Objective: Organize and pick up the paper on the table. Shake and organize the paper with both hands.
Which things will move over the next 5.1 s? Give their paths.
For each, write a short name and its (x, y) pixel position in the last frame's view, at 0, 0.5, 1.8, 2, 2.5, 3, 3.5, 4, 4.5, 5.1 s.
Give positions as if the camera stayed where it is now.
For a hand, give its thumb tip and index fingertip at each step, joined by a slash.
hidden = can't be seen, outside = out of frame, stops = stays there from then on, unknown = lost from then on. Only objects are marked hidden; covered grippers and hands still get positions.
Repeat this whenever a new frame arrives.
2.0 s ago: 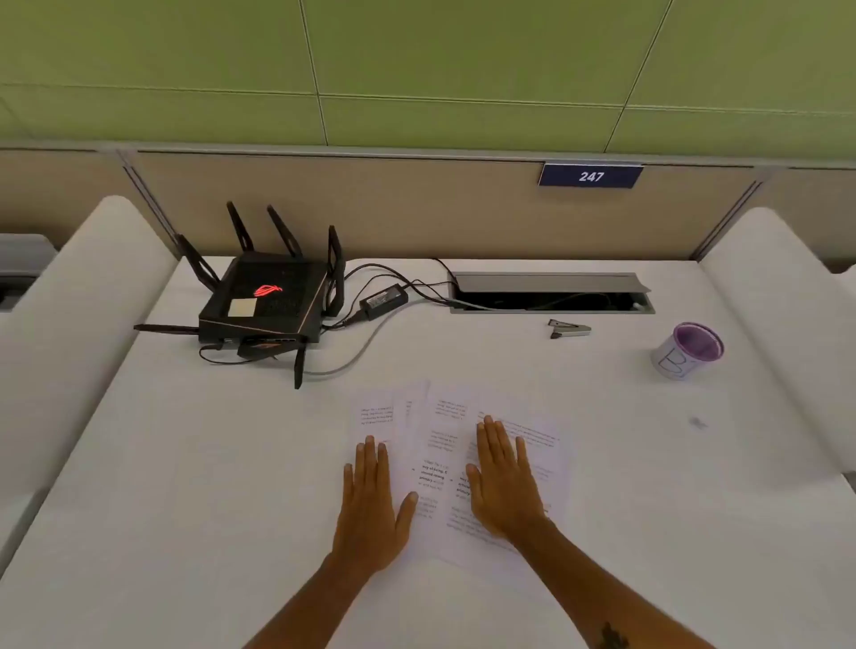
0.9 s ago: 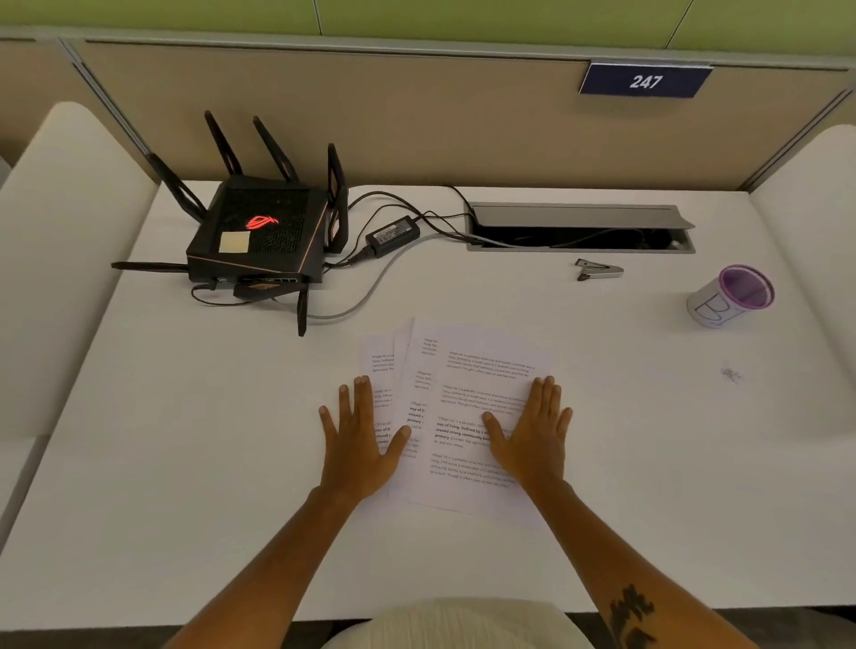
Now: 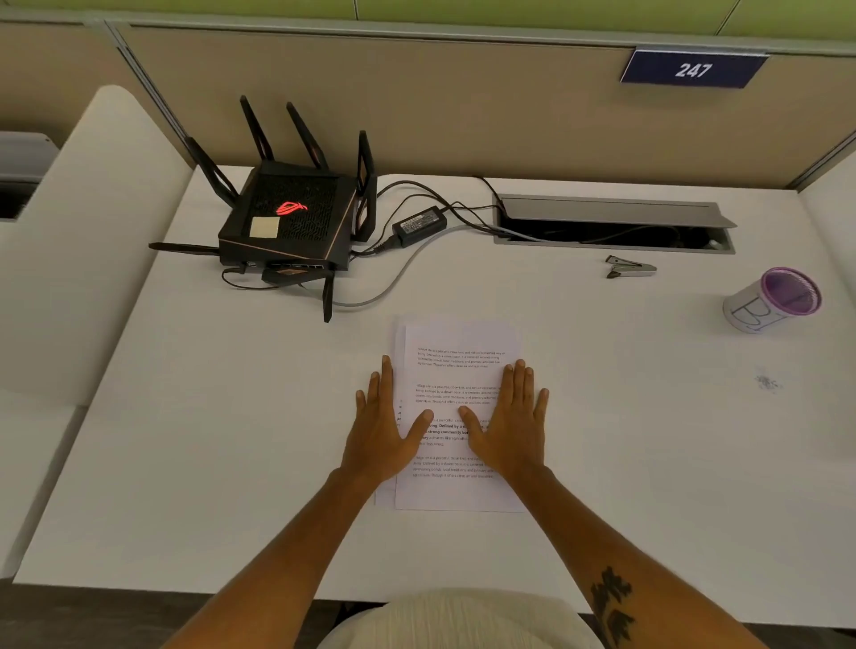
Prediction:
stack of printed white paper: (452, 412) (455, 421) (505, 359) (503, 379) (498, 368) (442, 346) (473, 371) (485, 377) (481, 392) (439, 359)
left hand: (431, 411)/(383, 361) (421, 406)/(394, 373) (444, 361)/(426, 337) (455, 379)/(431, 351) (456, 392)/(443, 373) (406, 374)/(396, 355) (344, 363)/(327, 348) (400, 377)/(385, 364) (408, 406)/(395, 389) (372, 408)/(361, 385)
right hand: (464, 407)/(514, 367) (471, 406)/(515, 366) (544, 374)/(574, 343) (535, 387)/(559, 361) (543, 389)/(550, 365) (544, 409)/(529, 384) (538, 396)/(542, 377) (560, 391)/(565, 378) (538, 406)/(543, 395) (533, 389)/(520, 365)

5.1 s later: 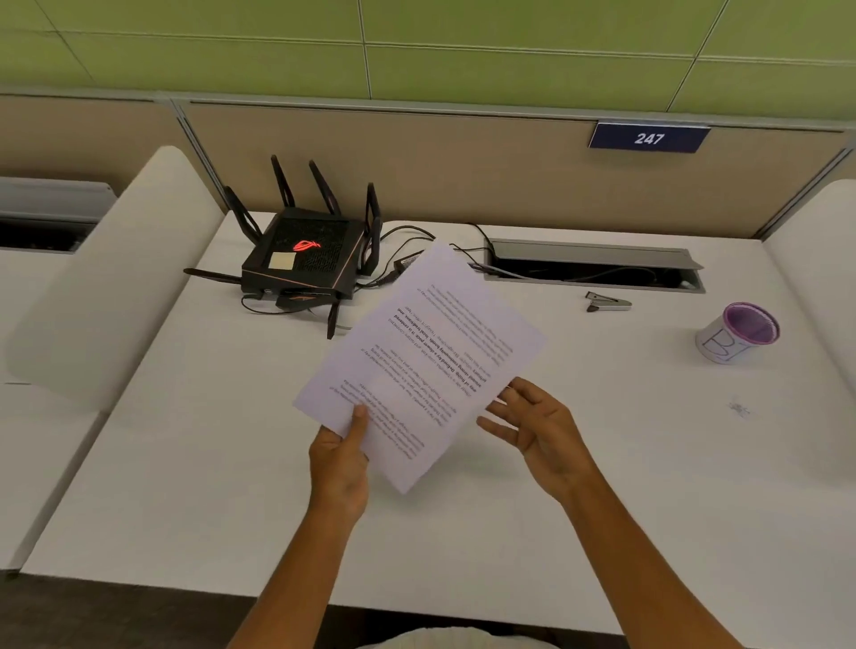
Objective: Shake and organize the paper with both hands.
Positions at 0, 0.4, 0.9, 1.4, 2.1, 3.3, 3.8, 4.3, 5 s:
stack of printed white paper: (423, 364) (458, 359) (465, 360) (470, 400) (417, 365) (460, 408) (469, 400) (510, 426) (531, 458)
left hand: (363, 406)/(355, 387) (374, 414)/(368, 396) (416, 356)/(404, 340) (426, 398)/(421, 390) (388, 397)/(382, 374) (389, 425)/(379, 412) (379, 417)/(352, 386) (460, 369)/(458, 347) (473, 382)/(482, 385)
right hand: (502, 389)/(494, 373) (492, 379)/(495, 359) (509, 378)/(507, 366) (504, 414)/(502, 399) (491, 419)/(492, 403) (529, 416)/(529, 404) (546, 366)/(537, 364) (532, 354)/(522, 357) (541, 373)/(543, 377)

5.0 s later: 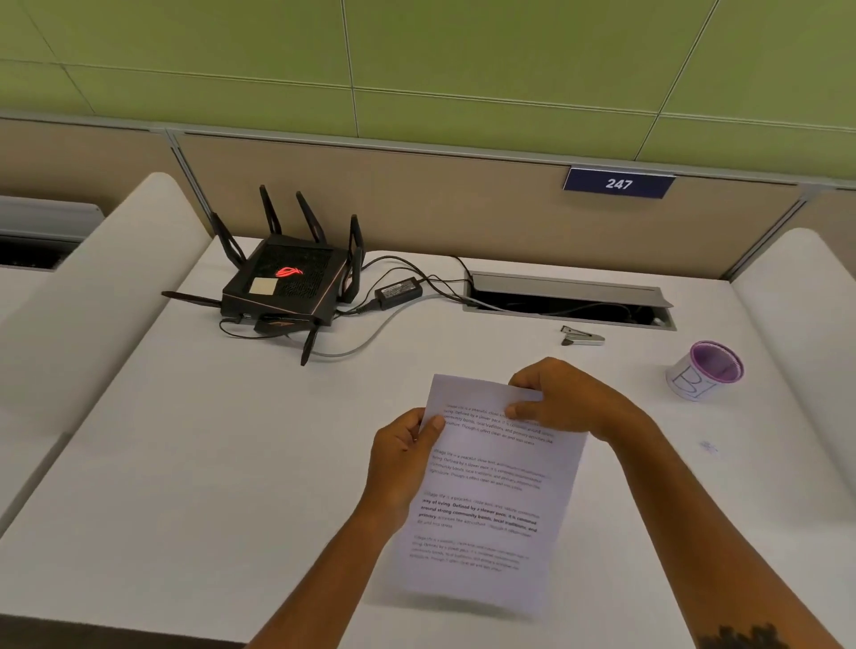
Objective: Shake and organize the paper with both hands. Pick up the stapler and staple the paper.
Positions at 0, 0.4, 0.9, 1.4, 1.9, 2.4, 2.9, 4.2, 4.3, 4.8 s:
stack of printed white paper: (492, 492) (476, 461) (470, 466) (450, 463) (425, 483) (401, 503) (393, 513) (411, 518) (412, 518) (406, 512)
small silver and black stapler: (580, 336) (580, 336) (573, 331) (560, 335) (503, 381) (487, 399) (472, 412) (462, 415) stops
left hand: (437, 413)/(446, 417) (438, 404)/(451, 405) (445, 406)/(456, 415) (436, 400)/(445, 407) (434, 411)/(432, 429) (424, 427)/(414, 446) (426, 436)/(421, 450) (463, 436)/(455, 430) (462, 432)/(455, 432) (456, 425)/(451, 428)
right hand: (505, 406)/(507, 410) (551, 367)/(555, 364) (570, 345)/(574, 320) (548, 342)/(551, 335) (493, 394)/(487, 378) (470, 416)/(466, 394) (455, 430)/(451, 406) (453, 423)/(451, 419) (453, 422)/(448, 418) (453, 418)/(448, 411)

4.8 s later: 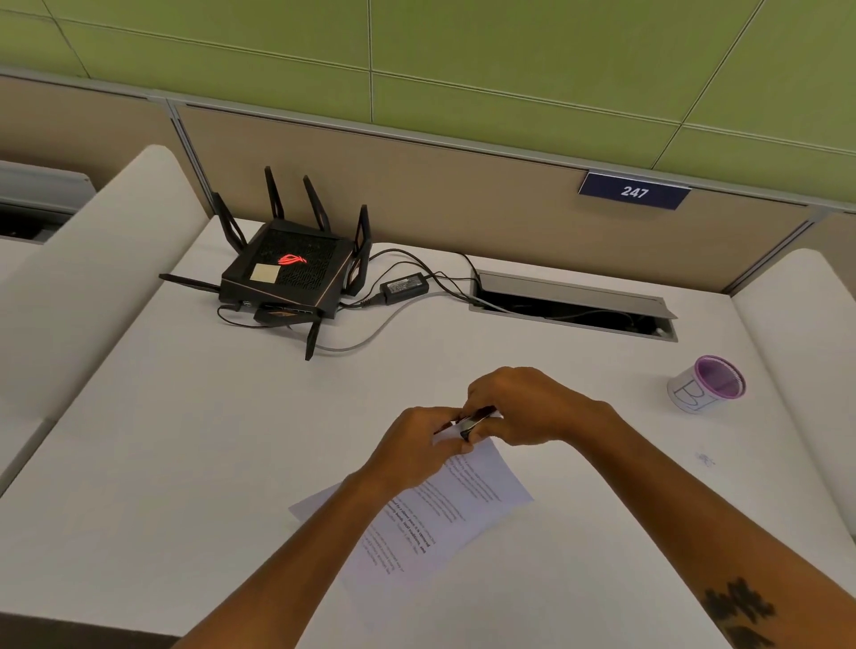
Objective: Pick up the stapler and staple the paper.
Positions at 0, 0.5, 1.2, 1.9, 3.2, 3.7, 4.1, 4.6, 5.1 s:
stack of printed white paper: (415, 519) (427, 506) (450, 466) (470, 459) (477, 500) (457, 481) (457, 458) (461, 400) (454, 371)
small silver and black stapler: (475, 419) (514, 376) (496, 437) (509, 444) (492, 442) (541, 430) (565, 433) (540, 404) (517, 382)
left hand: (469, 432)/(463, 434) (446, 418)/(448, 418) (431, 371)/(433, 370) (439, 375)/(449, 371) (440, 430)/(477, 419) unknown
right hand: (468, 425)/(461, 417) (493, 393)/(493, 364) (466, 426)/(481, 411) (484, 439)/(502, 402) (461, 423)/(453, 421) (507, 427)/(525, 402) (532, 433)/(538, 431) (523, 397)/(524, 395) (503, 381)/(505, 386)

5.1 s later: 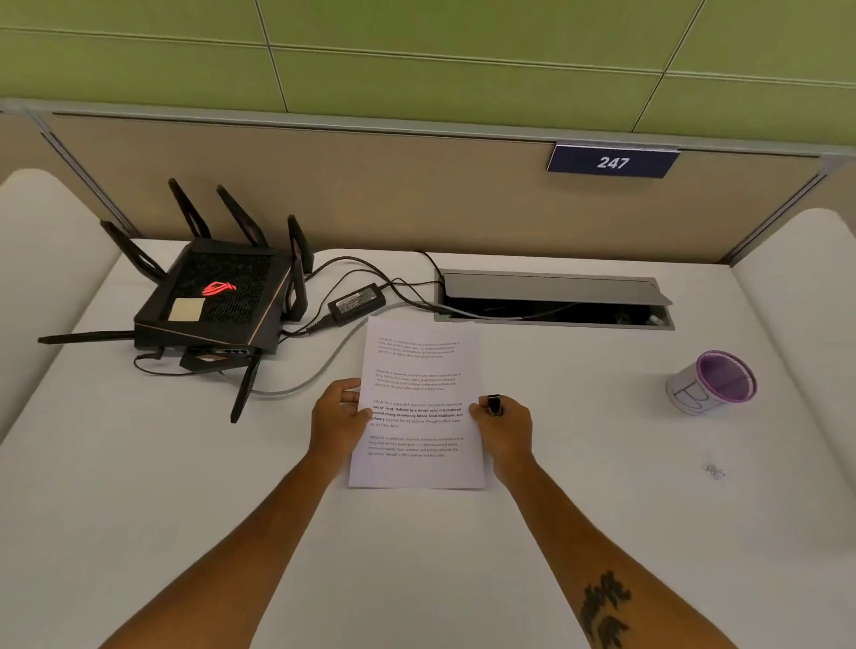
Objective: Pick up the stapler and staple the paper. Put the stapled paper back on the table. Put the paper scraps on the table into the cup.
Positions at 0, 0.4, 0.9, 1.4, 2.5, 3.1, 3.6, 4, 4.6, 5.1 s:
small silver and black stapler: (494, 404) (487, 404) (492, 398) (546, 355) (554, 341) stops
left hand: (372, 405)/(362, 386) (368, 405)/(361, 384) (391, 418)/(358, 383) (404, 434)/(366, 396) (413, 436)/(361, 392) (479, 440)/(431, 382) (516, 466)/(486, 406) (562, 485)/(528, 430) (571, 497)/(539, 448) (568, 494)/(541, 447)
right hand: (475, 408)/(479, 415) (470, 402)/(475, 407) (474, 402)/(486, 389) (542, 368)/(543, 348) (551, 360)/(573, 330) (604, 429)/(626, 390) (657, 469)/(682, 432) (722, 480)/(742, 446) (741, 494)/(721, 474) (737, 497)/(711, 459)

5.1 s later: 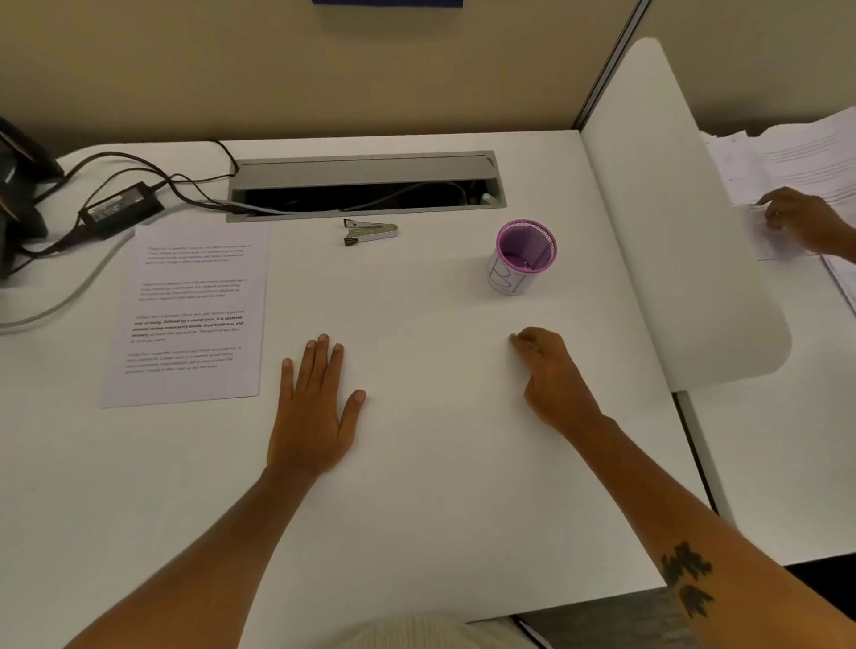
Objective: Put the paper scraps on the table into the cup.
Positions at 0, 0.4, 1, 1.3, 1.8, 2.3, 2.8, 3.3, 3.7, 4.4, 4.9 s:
tiny paper scraps: hidden hidden (522, 353) (519, 347) (526, 345) (533, 344) (540, 342) (547, 243) (514, 260) stops
right hand: (540, 370)/(519, 336) (537, 375)/(523, 340) (531, 373)/(531, 348) (529, 352)/(522, 340) (528, 371)/(514, 354) (542, 370)/(521, 365) (540, 341)/(541, 330) (545, 241)/(551, 227) (543, 233)/(544, 229) (530, 346)/(524, 338) (517, 351)/(511, 340)

